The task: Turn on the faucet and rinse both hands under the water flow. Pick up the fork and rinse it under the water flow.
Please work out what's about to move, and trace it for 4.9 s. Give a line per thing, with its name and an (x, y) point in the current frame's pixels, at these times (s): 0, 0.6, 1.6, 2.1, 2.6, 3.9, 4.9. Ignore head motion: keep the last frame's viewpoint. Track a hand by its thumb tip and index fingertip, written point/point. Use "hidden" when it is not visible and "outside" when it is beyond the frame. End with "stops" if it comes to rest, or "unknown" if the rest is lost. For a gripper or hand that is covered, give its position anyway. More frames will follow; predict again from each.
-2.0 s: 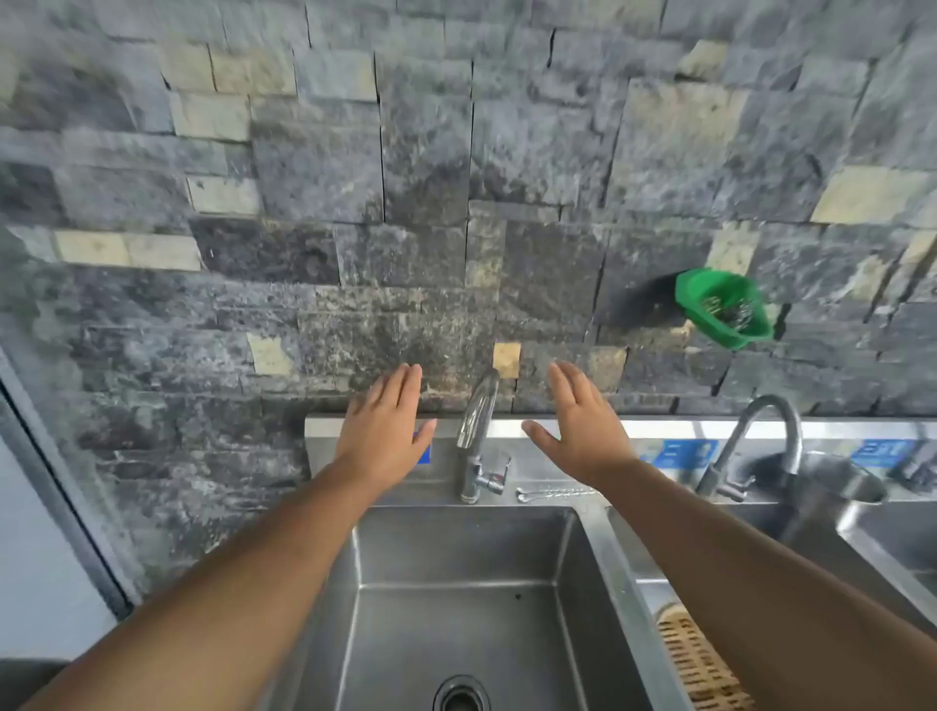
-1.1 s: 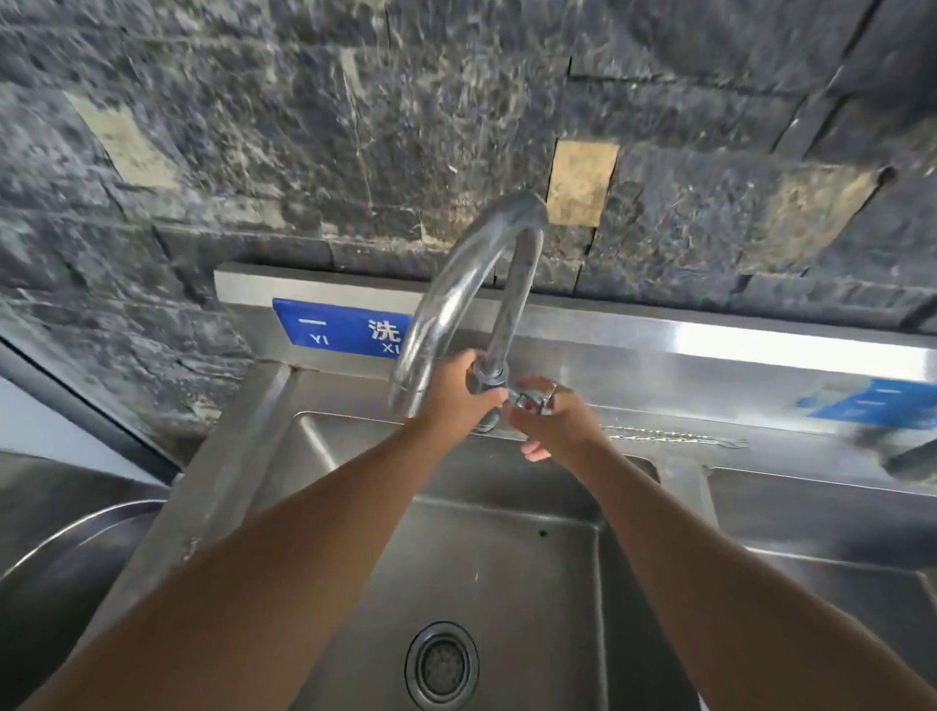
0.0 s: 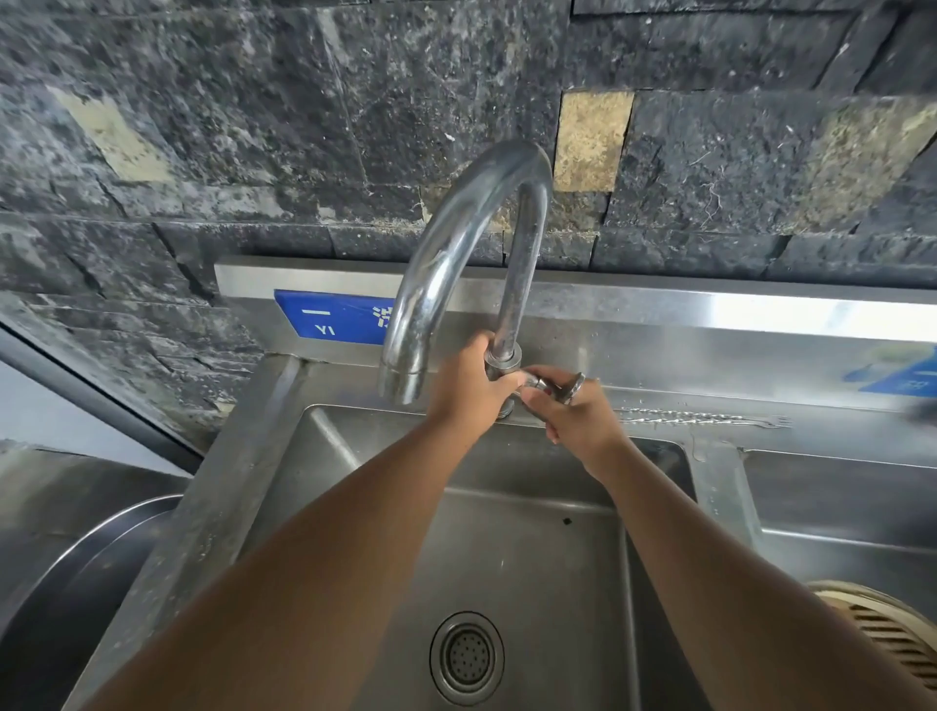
twisted metal bar spoon with fork end: (685, 421) (685, 421) (685, 421) (685, 421) (684, 423) (613, 556) (348, 636)
left hand: (524, 377)/(509, 354) (526, 377)/(511, 351) (525, 377)/(511, 353) (523, 375)/(510, 353) (543, 469)/(540, 433) (519, 521)/(511, 488) (358, 629)/(360, 658)
right hand: (524, 387)/(513, 376) (518, 384)/(511, 377) (520, 385)/(518, 373) (516, 394)/(526, 373) (658, 423)/(652, 398) (612, 542)/(598, 531) (379, 573)/(387, 535)

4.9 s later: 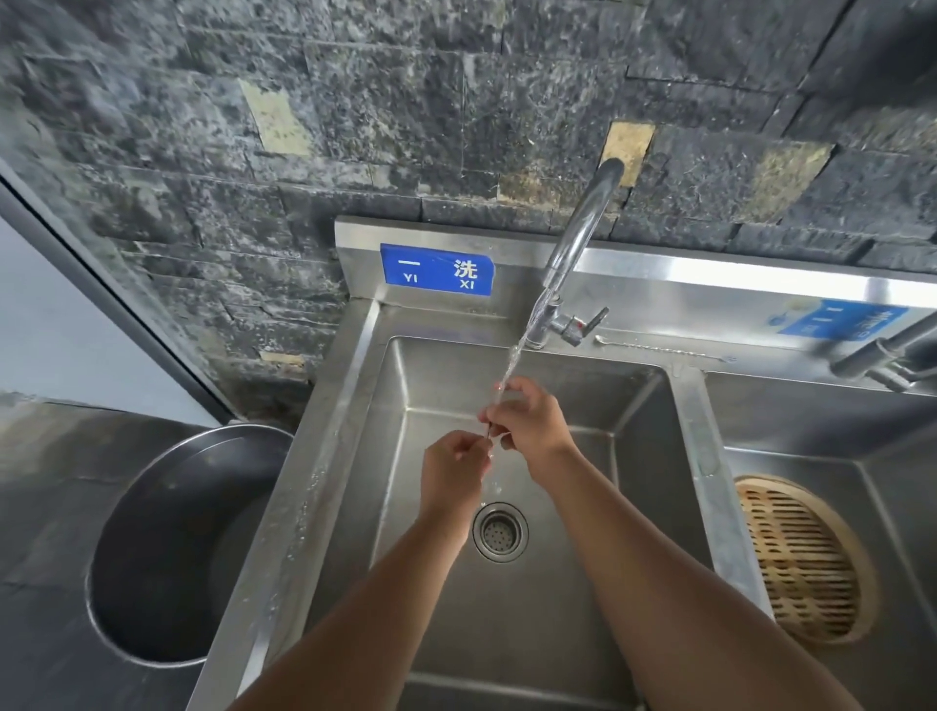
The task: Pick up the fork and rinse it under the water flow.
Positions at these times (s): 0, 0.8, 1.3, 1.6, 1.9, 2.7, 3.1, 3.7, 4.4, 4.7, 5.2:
twisted metal bar spoon with fork end: (485, 444) (465, 474) (472, 473) (472, 470) (477, 468) (488, 445) (514, 374) (516, 345) (521, 351) (523, 343) (524, 336)
left hand: (486, 445)/(492, 457) (463, 483)/(468, 494) (470, 480)/(477, 490) (478, 471)/(482, 476) (479, 472)/(484, 478) (486, 442)/(496, 440) (513, 367)/(531, 379) (512, 340)/(525, 362) (504, 384)/(525, 390) (497, 393)/(518, 398) (496, 401)/(515, 405)
right hand: (492, 418)/(496, 396) (476, 412)/(479, 377) (507, 369)/(490, 386) (491, 397)/(492, 373) (498, 392)/(495, 375) (499, 371)/(496, 371) (518, 346)/(505, 356) (523, 293)/(511, 312) (536, 283)/(520, 291) (543, 275)/(526, 278) (541, 253)/(526, 261)

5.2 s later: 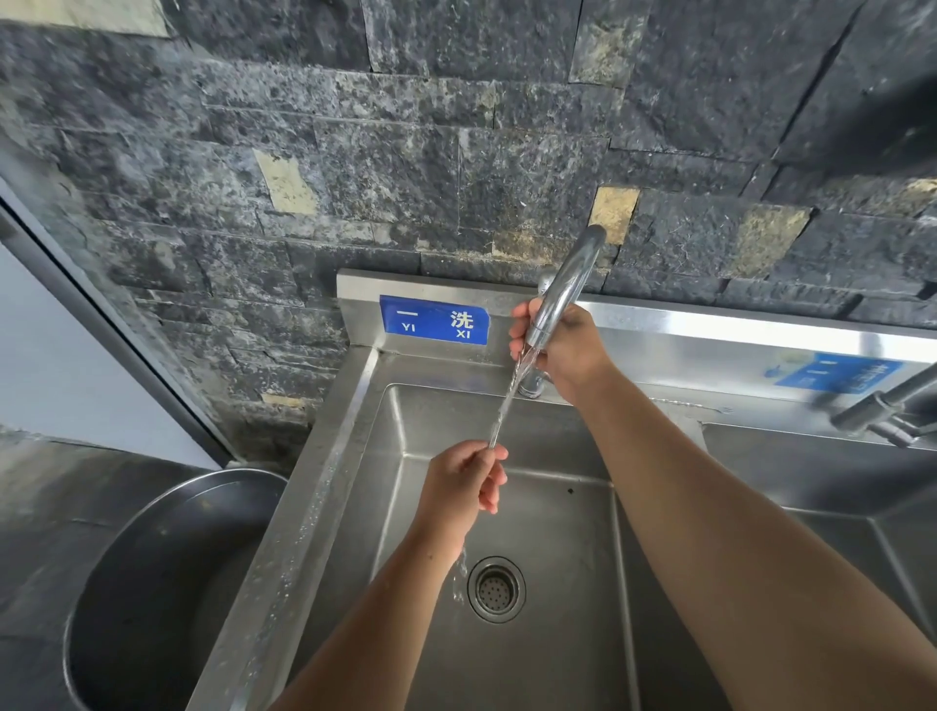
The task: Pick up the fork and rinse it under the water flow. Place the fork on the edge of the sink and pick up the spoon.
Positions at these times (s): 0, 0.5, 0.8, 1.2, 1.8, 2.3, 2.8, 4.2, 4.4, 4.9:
twisted metal bar spoon with fork end: (511, 393) (497, 448) (498, 497) (625, 539) (729, 493) (722, 490) stops
twisted metal bar spoon with fork end: (675, 403) (675, 403) (675, 403) (675, 403) (675, 403) (675, 403) (675, 403) (656, 402) (664, 393) (649, 477)
left hand: (486, 456)/(504, 460) (498, 463)/(502, 467) (512, 487)/(515, 495) (627, 522)/(630, 522) (726, 483)/(726, 492) (708, 470)/(714, 481) (702, 472)/(706, 478) (608, 405)/(588, 413) (610, 407)/(592, 414) (585, 439)/(594, 439)
right hand: (530, 311)/(515, 319) (505, 384)/(491, 393) (501, 443)/(496, 455) (637, 471)/(631, 476) (716, 452)/(719, 458) (699, 443)/(711, 452) (695, 443)/(702, 448) (676, 398)/(665, 398) (682, 389)/(670, 390) (640, 476)/(635, 468)

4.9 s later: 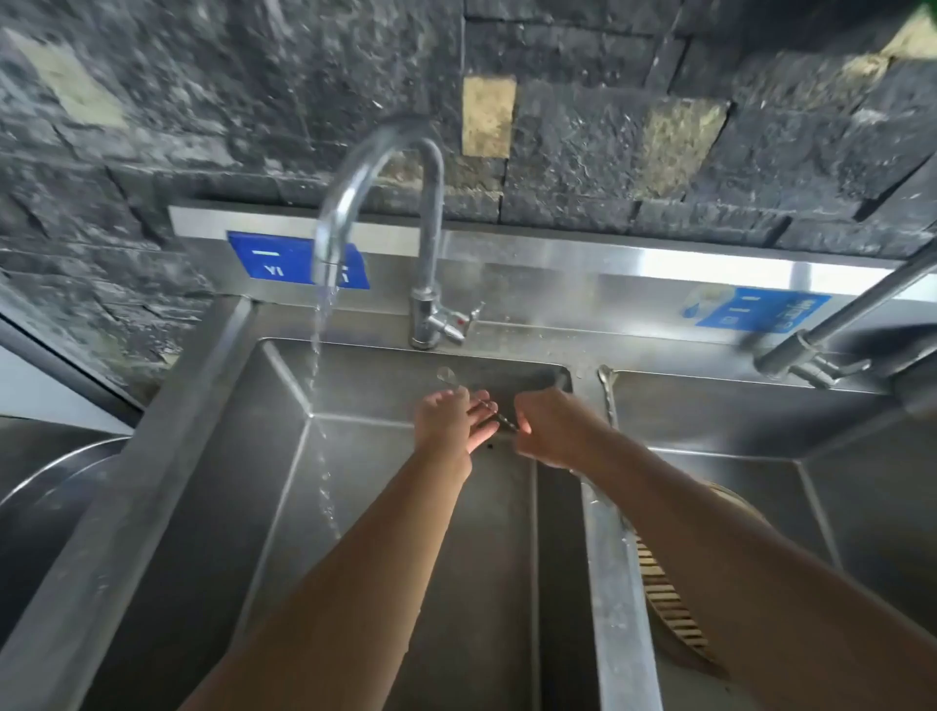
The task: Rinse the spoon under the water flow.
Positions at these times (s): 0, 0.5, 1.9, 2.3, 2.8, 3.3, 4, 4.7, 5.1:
twisted metal bar spoon with fork end: (533, 435) (358, 481) (317, 515) (318, 511) (309, 515) (304, 504) (306, 507) (321, 447) (325, 417)
left hand: (464, 394)/(474, 395) (334, 416)/(338, 418) (322, 461)/(337, 456) (320, 468)/(339, 460) (316, 474)/(328, 474) (311, 462)/(316, 464) (318, 468)/(316, 470) (318, 402)/(335, 403) (318, 355)/(342, 380)
right hand: (523, 434)/(521, 425) (358, 474)/(358, 477) (350, 390)/(324, 388) (321, 400)/(318, 377) (330, 394)/(319, 394) (322, 381)/(307, 379) (335, 383)/(312, 390) (327, 351)/(311, 366) (328, 321)/(316, 330)

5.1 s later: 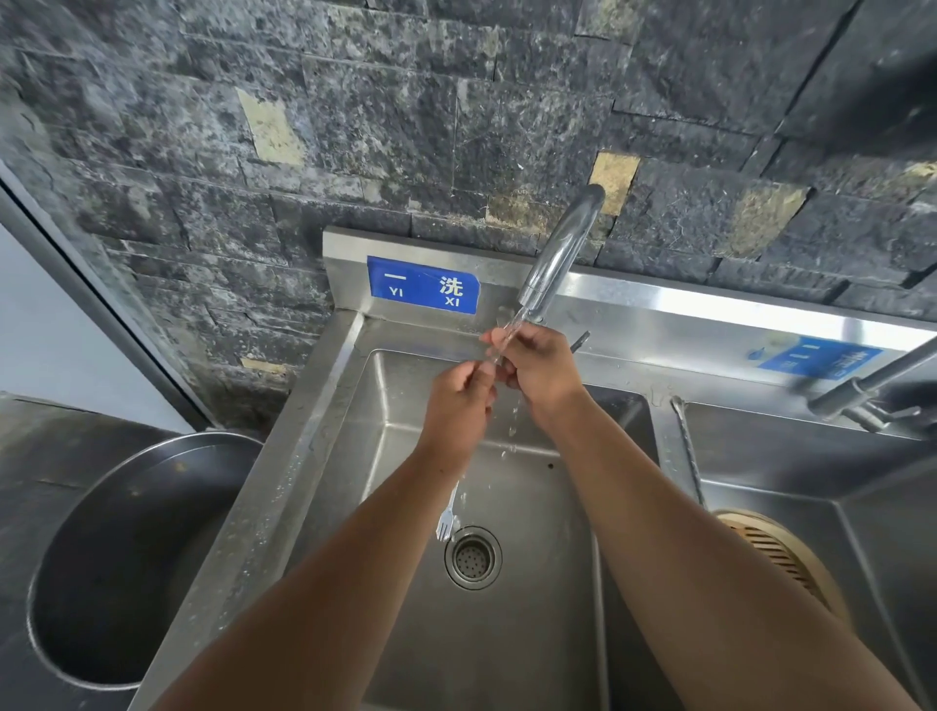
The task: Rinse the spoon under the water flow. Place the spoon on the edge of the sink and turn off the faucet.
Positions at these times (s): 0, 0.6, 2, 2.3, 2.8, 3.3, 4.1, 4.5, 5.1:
twisted metal bar spoon with fork end: (477, 416) (474, 405) (590, 429) (674, 449) (708, 456) (692, 459) (693, 459) (670, 402) (670, 402)
left hand: (486, 363)/(498, 385) (465, 427)/(474, 451) (554, 480)/(560, 485) (648, 495)/(652, 500) (693, 503)/(692, 501) (681, 499)/(675, 496) (675, 502)/(675, 504) (591, 437)/(591, 434) (550, 330)/(545, 316)
right hand: (494, 336)/(485, 343) (504, 322)/(492, 326) (599, 362)/(593, 369) (670, 398)/(659, 405) (685, 424)/(679, 426) (674, 423)/(673, 427) (676, 420)/(673, 426) (652, 387)/(641, 385) (549, 359)/(553, 340)

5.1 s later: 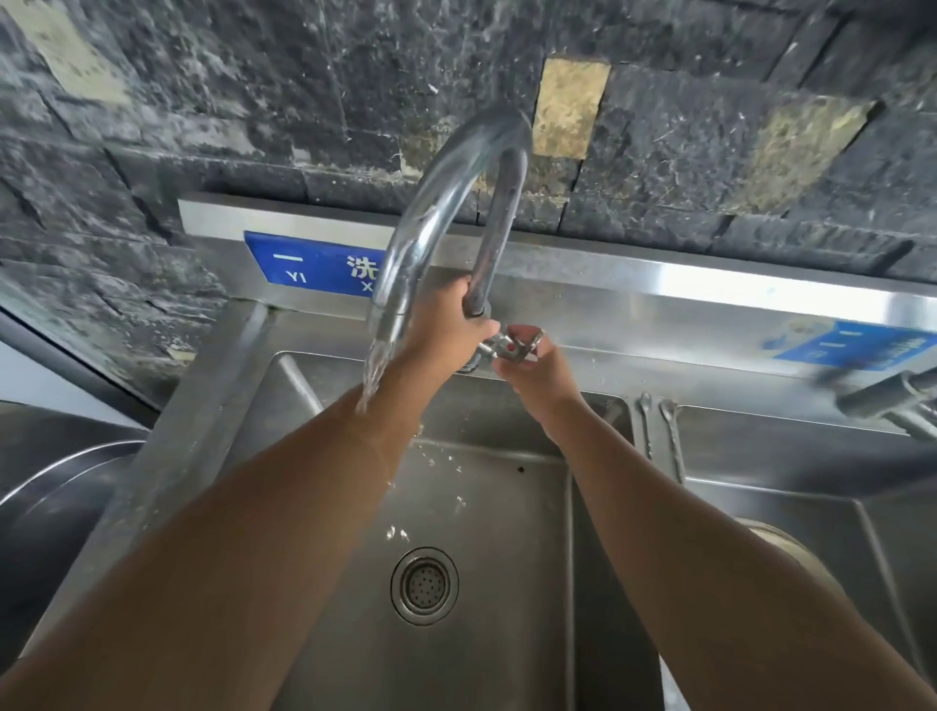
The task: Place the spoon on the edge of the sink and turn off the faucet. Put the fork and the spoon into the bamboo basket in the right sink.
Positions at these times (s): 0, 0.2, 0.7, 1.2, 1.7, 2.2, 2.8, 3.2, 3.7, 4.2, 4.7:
twisted metal bar spoon with fork end: (678, 457) (678, 457) (678, 457) (678, 457) (678, 457) (678, 457) (678, 457) (678, 457) (678, 457) (647, 486) (651, 479)
left hand: (493, 326)/(486, 307) (491, 322)/(488, 308) (487, 322)/(485, 308) (488, 321)/(478, 301) (490, 321)/(478, 302) (489, 322)/(476, 304) (469, 345)/(474, 290) (542, 450)/(536, 394) (745, 606)/(638, 528) (705, 604)/(645, 576) (702, 600)/(637, 567)
right hand: (496, 362)/(504, 335) (502, 358)/(502, 337) (500, 351)/(506, 336) (500, 349)/(508, 335) (498, 348)/(509, 334) (499, 350)/(508, 336) (498, 369)/(524, 333) (638, 459)/(633, 463) (729, 524)/(742, 544) (690, 506)/(692, 513) (695, 503)/(694, 517)

